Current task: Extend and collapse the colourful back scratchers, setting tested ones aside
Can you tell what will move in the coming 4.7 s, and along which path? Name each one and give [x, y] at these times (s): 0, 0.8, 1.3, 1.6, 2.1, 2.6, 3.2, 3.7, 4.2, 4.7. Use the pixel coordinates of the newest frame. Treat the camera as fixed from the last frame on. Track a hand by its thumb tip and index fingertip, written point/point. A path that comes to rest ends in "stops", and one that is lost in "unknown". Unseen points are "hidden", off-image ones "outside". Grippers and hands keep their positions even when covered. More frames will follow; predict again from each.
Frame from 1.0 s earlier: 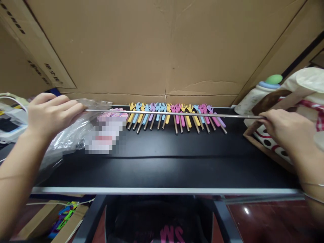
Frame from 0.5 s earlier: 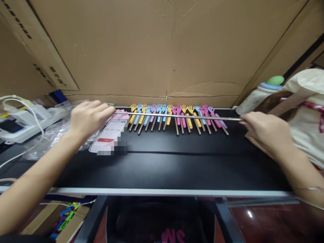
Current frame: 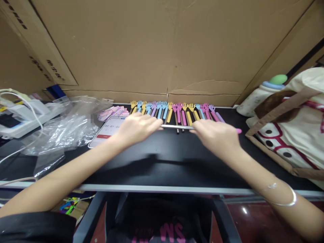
pink telescopic back scratcher: [182, 127] [181, 124] [178, 118] [178, 112] [178, 127] [176, 116] [183, 132] [179, 113] [181, 117] [181, 120]
left hand: [157, 123]/[148, 125] [141, 123]/[138, 125] [116, 114]/[111, 118] [95, 105]/[89, 114] [148, 124]/[142, 127] [97, 108]/[90, 115] [158, 126]/[152, 129] [98, 106]/[91, 111] [126, 115]/[123, 117] [130, 117]/[123, 119]
right hand: [196, 127]/[203, 129] [208, 124]/[211, 128] [233, 124]/[235, 127] [258, 122]/[253, 122] [195, 127]/[199, 129] [245, 122]/[242, 124] [191, 130]/[197, 133] [252, 119]/[251, 122] [226, 121]/[228, 120] [225, 124]/[228, 124]

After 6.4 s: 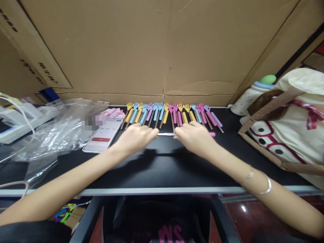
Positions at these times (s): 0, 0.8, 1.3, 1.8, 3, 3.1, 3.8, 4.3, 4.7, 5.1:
pink telescopic back scratcher: [171, 134] [173, 117] [178, 134] [172, 121] [174, 118] [180, 127] [171, 119] [182, 138] [175, 119] [179, 122]
left hand: [150, 131]/[147, 136] [98, 112]/[97, 118] [162, 130]/[158, 136] [92, 118]/[87, 125] [107, 114]/[106, 121] unknown
right hand: [177, 134]/[184, 136] [233, 123]/[238, 125] [173, 135]/[181, 137] [245, 124]/[248, 128] [232, 120]/[234, 124] [201, 129]/[208, 131] [239, 121]/[243, 126] [175, 135]/[182, 139] [233, 122]/[237, 126] [207, 123]/[211, 127]

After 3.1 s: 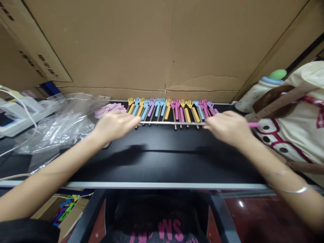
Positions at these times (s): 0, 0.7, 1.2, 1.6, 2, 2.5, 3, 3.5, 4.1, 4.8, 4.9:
pink telescopic back scratcher: [182, 124] [173, 115] [185, 135] [177, 115] [182, 118] [174, 114] [183, 120] [175, 114] [184, 135] [181, 116] [181, 122]
right hand: [204, 125]/[211, 127] [245, 118]/[248, 123] [177, 131]/[184, 136] [237, 119]/[242, 123] [211, 120]/[215, 124] [230, 119]/[236, 121] [203, 120]/[209, 124] [242, 118]/[247, 120] [175, 133]/[181, 134] [217, 118]/[222, 121] [195, 124]/[202, 127]

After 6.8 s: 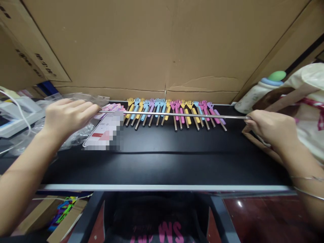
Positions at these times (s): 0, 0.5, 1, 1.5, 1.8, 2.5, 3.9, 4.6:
pink telescopic back scratcher: [175, 115] [165, 117] [157, 112] [163, 115] [169, 117] [172, 121] [175, 133] [173, 137]
left hand: [95, 108]/[89, 115] [78, 104]/[68, 104] unknown
right hand: [242, 119]/[247, 122] [248, 130]/[248, 131] [258, 111]/[266, 113] [257, 112]/[266, 111] [265, 115]/[266, 111] [227, 114]/[222, 104] [198, 133]/[196, 131] [194, 140]/[194, 138]

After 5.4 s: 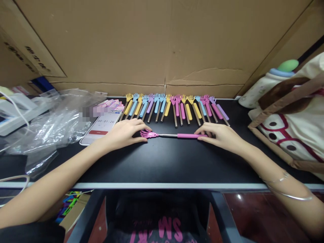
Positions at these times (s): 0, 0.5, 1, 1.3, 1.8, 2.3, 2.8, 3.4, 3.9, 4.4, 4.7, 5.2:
pink telescopic back scratcher: [174, 136] [174, 136] [174, 136] [174, 136] [174, 136] [173, 136] [177, 133] [179, 134] [227, 84] [235, 103] [238, 110] [235, 113]
left hand: [149, 139]/[150, 131] [148, 138]/[150, 131] [148, 138]/[150, 131] [148, 138]/[150, 132] [155, 138]/[155, 134] [160, 135]/[157, 134] [159, 134]/[156, 132] [160, 138]/[156, 128] [156, 137]/[155, 134] [155, 135]/[153, 135] stops
right hand: [198, 138]/[197, 135] [200, 138]/[198, 135] [200, 138]/[199, 135] [201, 138]/[199, 136] [192, 137]/[192, 135] [179, 137]/[182, 136] [184, 135]/[184, 133] [188, 134]/[186, 133] [234, 91]/[234, 90] [233, 104]/[236, 106] [234, 108]/[237, 110] [231, 111]/[234, 112]

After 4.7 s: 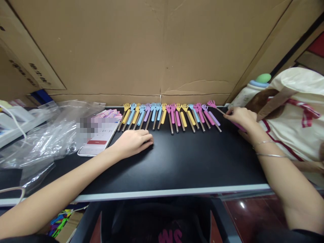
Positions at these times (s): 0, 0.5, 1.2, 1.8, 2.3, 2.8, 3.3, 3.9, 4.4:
purple telescopic back scratcher: [213, 118] [213, 118] [213, 118] [213, 119] [214, 119] [216, 118] [218, 109] [165, 134] [164, 144]
left hand: [152, 142]/[149, 142] [151, 142]/[151, 142] [150, 142]/[151, 142] [150, 142]/[152, 142] [150, 142]/[152, 142] [150, 142]/[153, 141] [148, 140]/[152, 142] [151, 136]/[156, 135] [154, 145]/[155, 143]
right hand: [223, 114]/[226, 116] [221, 117]/[224, 118] [219, 115]/[222, 115] [212, 119]/[212, 116] [211, 120]/[213, 114] [213, 120]/[214, 113] [217, 111]/[217, 106] [179, 137]/[171, 135] [176, 145]/[169, 143]

